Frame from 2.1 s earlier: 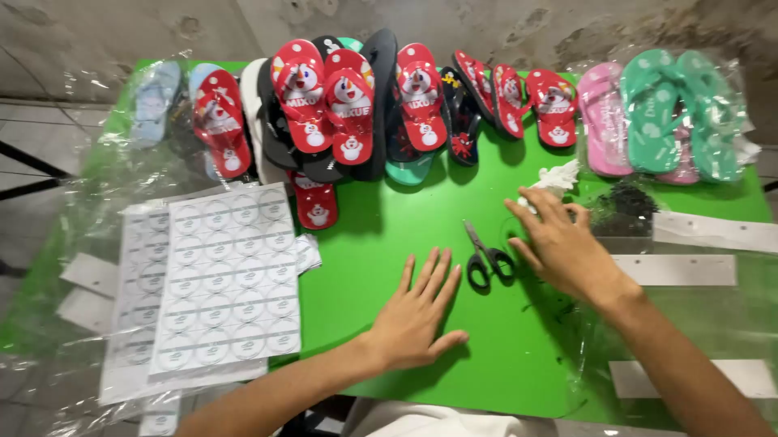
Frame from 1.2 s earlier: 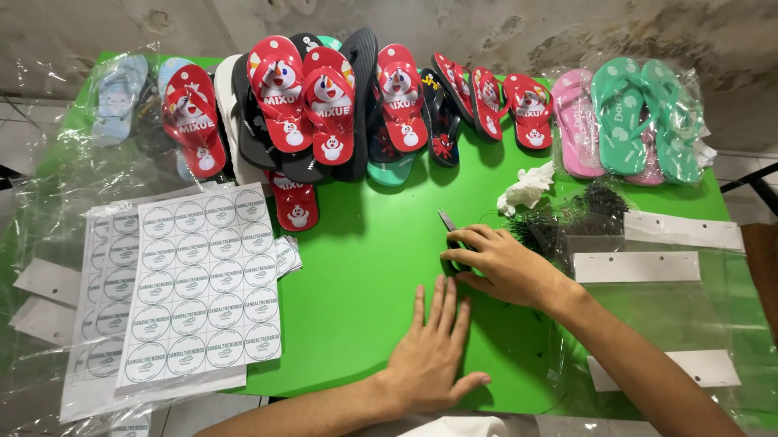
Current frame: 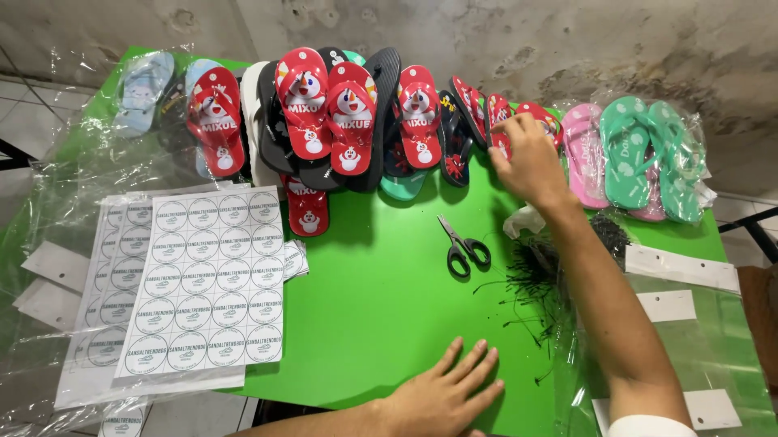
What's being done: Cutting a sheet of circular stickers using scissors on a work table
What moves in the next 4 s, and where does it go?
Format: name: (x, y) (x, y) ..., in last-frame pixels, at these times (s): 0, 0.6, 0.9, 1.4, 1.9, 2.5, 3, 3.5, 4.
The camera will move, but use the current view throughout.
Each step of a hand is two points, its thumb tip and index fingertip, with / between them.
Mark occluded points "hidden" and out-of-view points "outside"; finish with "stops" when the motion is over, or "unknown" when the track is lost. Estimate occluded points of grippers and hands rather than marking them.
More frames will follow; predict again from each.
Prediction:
sheet of circular stickers: (207, 278) (207, 278) (207, 278) (207, 278) (207, 278) (207, 278) (226, 270) (219, 265) (219, 269)
left hand: outside/(505, 382) (428, 203)/(418, 214) (409, 238)/(381, 258) (406, 239)/(380, 258) (325, 246)/(310, 239) (202, 264)/(144, 225) (194, 269)/(149, 222) (220, 263)/(147, 206) (177, 227)/(154, 245)
right hand: (491, 149)/(493, 132) (442, 211)/(442, 196) (428, 230)/(428, 221) (417, 229)/(415, 227) (454, 248)/(440, 236) (457, 253)/(457, 240) (458, 261)/(464, 243) (447, 265)/(461, 243) (454, 272)/(461, 252)

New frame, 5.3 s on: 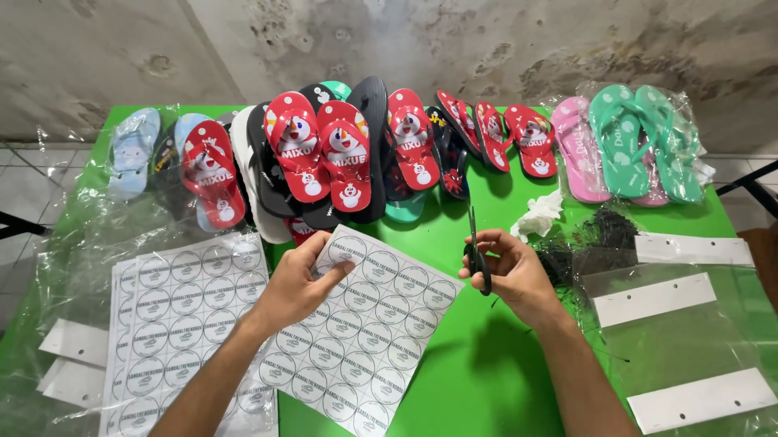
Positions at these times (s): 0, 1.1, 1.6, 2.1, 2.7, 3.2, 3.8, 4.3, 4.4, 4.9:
black-handled scissors: (477, 252) (522, 257) (503, 344) (525, 351) (494, 348) (459, 406) stops
sheet of circular stickers: (362, 328) (407, 290) (399, 321) (417, 321) (341, 332) (320, 332) stops
left hand: (351, 269)/(349, 257) (459, 379)/(461, 323) (438, 370)/(454, 356) (446, 377)/(453, 364) (420, 363)/(433, 353) (416, 362)/(412, 346) (416, 369)/(408, 352) (416, 369)/(410, 355) (415, 368)/(408, 353) (421, 364)/(415, 349)
right hand: (469, 283)/(471, 242) (487, 291)/(512, 250) (480, 364)/(502, 331) (501, 367)/(527, 342) (474, 363)/(485, 333) (448, 429)/(449, 399) stops

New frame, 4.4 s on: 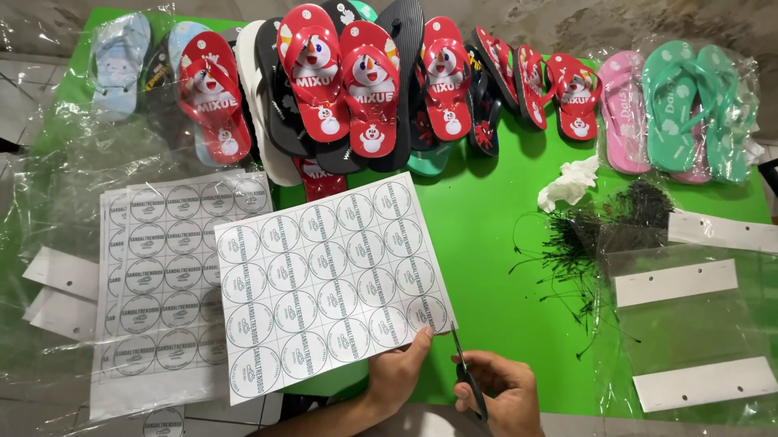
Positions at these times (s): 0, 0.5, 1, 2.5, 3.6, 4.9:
left hand: (427, 328)/(419, 312) (435, 325)/(429, 309) (438, 326)/(426, 307) (442, 325)/(431, 306) (445, 328)/(436, 311) (442, 326)/(428, 306)

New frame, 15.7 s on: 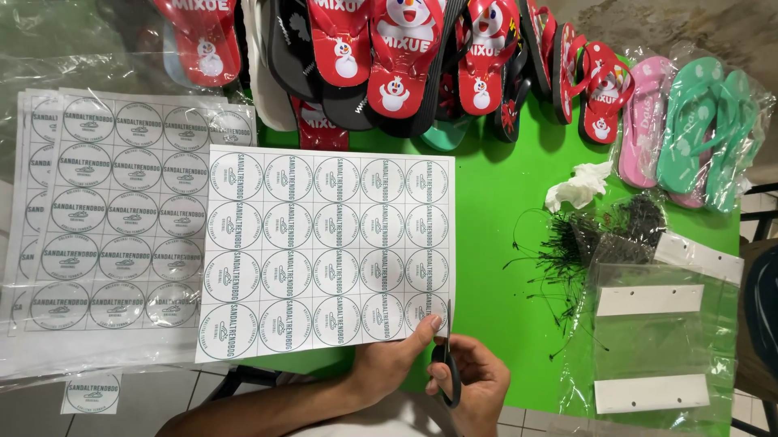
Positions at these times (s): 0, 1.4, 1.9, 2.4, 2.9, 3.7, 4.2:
black-handled scissors: (447, 348) (447, 347) (530, 366) (552, 311) (525, 270) (526, 264) (524, 263)
sheet of circular stickers: (329, 250) (330, 253) (358, 272) (392, 298) (386, 277) stops
left hand: (432, 316)/(421, 299) (434, 318)/(424, 299) (345, 302)/(367, 284) (367, 215)/(370, 185) (399, 201)/(399, 201) (397, 195)/(401, 204) (401, 197)/(404, 206)
right hand: (432, 367)/(442, 340) (432, 368)/(440, 342) (513, 393)/(518, 355) (539, 334)/(539, 301) (514, 289)/(511, 266) (514, 284)/(512, 263) (512, 282)/(511, 264)

